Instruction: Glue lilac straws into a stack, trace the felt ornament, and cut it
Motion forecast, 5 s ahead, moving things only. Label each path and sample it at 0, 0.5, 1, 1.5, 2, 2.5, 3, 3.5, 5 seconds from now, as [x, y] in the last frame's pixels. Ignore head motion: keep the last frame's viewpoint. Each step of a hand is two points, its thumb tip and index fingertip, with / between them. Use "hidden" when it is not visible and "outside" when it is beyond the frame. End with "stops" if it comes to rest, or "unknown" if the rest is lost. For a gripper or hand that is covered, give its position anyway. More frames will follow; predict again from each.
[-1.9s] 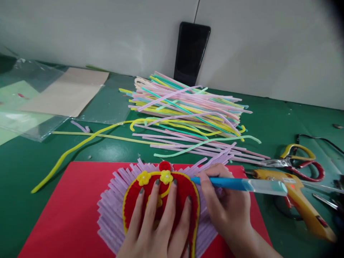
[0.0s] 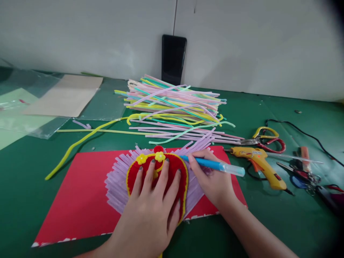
blue pen with clear cap: [212, 165] [216, 179] [220, 197] [215, 224] [214, 249] outside outside outside outside
right hand: [191, 158]/[190, 161] [193, 168]/[191, 170] [195, 180]/[191, 182] [196, 197]/[190, 196] [193, 212]/[185, 212] [190, 232]/[181, 228] [190, 242]/[183, 239] [188, 251]/[182, 252] outside

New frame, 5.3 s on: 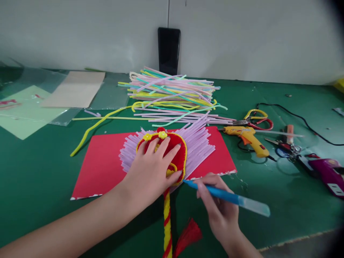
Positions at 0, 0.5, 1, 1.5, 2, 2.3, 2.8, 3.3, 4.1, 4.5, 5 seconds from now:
blue pen with clear cap: [226, 196] [209, 199] [207, 198] [207, 204] [210, 203] [218, 199] [233, 197] [264, 188] [275, 193] [274, 193] [275, 201]
left hand: [177, 168]/[178, 147] [176, 168]/[179, 146] [177, 167]/[179, 146] [177, 168]/[179, 147] [178, 168]/[178, 146] [178, 167]/[179, 146] [178, 167]/[179, 147] [178, 168]/[178, 146] [179, 168]/[178, 146] [168, 160]/[170, 137] [155, 168]/[164, 162]
right hand: [198, 188]/[197, 190] [185, 192]/[185, 194] [184, 190]/[184, 193] [182, 195]/[181, 196] [186, 192]/[186, 195] [194, 187]/[195, 192] [207, 181]/[207, 188] [240, 169]/[238, 174] [249, 170]/[246, 172] [248, 172]/[245, 170] [247, 177]/[243, 172]

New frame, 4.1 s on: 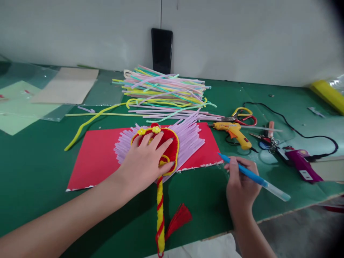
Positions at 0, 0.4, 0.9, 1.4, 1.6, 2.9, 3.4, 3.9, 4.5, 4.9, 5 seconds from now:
blue pen with clear cap: [253, 177] [252, 177] [251, 182] [189, 180] [179, 178] [231, 132] [215, 117] [161, 102] [191, 79] [184, 75] [163, 90]
left hand: [171, 160]/[171, 140] [161, 151]/[162, 131] [149, 159]/[157, 154] [148, 164]/[158, 156] [148, 165]/[158, 156] [174, 158]/[177, 137] [175, 163]/[177, 146] [175, 165]/[178, 146] [172, 162]/[173, 141] stops
right hand: [233, 159]/[231, 161] [231, 160]/[230, 160] [229, 163]/[227, 161] [175, 168]/[171, 161] [166, 172]/[165, 163] [217, 126]/[214, 118] [197, 109]/[194, 104] [149, 101]/[154, 107] [170, 87]/[169, 88] [165, 86]/[163, 88] [151, 92]/[151, 95]

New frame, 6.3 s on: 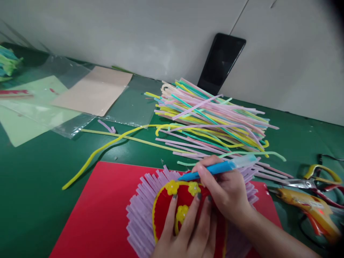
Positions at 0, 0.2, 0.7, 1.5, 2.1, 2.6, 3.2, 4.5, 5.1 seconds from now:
blue pen with clear cap: [217, 168] [210, 169] [224, 171] [216, 168] [225, 174] [260, 161] [223, 173] [183, 154] [182, 159]
left hand: [201, 235]/[214, 215] [201, 236]/[214, 218] [203, 236]/[213, 217] [202, 235]/[214, 217] [204, 240]/[214, 218] [205, 242]/[211, 216] [204, 240]/[213, 217] [210, 240]/[215, 220] [207, 236]/[213, 221]
right hand: [196, 168]/[197, 177] [192, 169]/[193, 177] [202, 168]/[202, 178] [196, 166]/[196, 176] [202, 171]/[203, 183] [242, 147]/[219, 155] [195, 170]/[196, 179] [167, 154]/[172, 167] [163, 163]/[171, 177]

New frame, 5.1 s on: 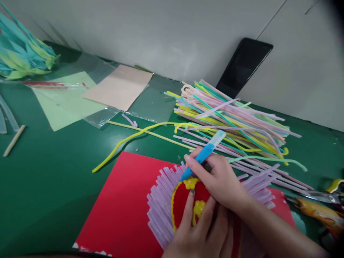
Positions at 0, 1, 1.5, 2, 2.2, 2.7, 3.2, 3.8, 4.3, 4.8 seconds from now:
blue pen with clear cap: [203, 155] [213, 149] [209, 162] [212, 152] [213, 154] [205, 156] [219, 154] [197, 168] [188, 173] [198, 163]
left hand: [222, 233]/[228, 219] [222, 236]/[228, 218] [220, 229]/[227, 219] [221, 237]/[228, 220] [222, 237]/[228, 220] [221, 237]/[228, 220] [223, 239]/[231, 221] [234, 233]/[239, 218] stops
right hand: [185, 157]/[191, 171] [200, 150]/[204, 164] [187, 164]/[192, 176] [197, 153]/[199, 168] [198, 154]/[202, 170] [189, 156]/[193, 170] [203, 155]/[206, 171] [175, 172]/[180, 185] [168, 178]/[180, 193] [177, 167]/[187, 183]

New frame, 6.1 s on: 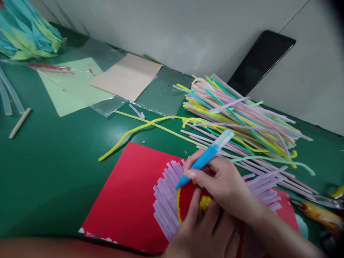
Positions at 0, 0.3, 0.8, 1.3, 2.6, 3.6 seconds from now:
blue pen with clear cap: [204, 159] [199, 161] [225, 151] [220, 151] [224, 149] [192, 176]
left hand: [239, 233]/[237, 221] [241, 235]/[238, 219] [238, 231]/[240, 217] [237, 230]/[241, 216] [238, 231]/[241, 215] [234, 239]/[238, 220]
right hand: [182, 171]/[185, 176] [180, 169]/[183, 177] [197, 154]/[199, 164] [200, 153]/[202, 165] [205, 149]/[208, 162] [170, 186]/[181, 199]

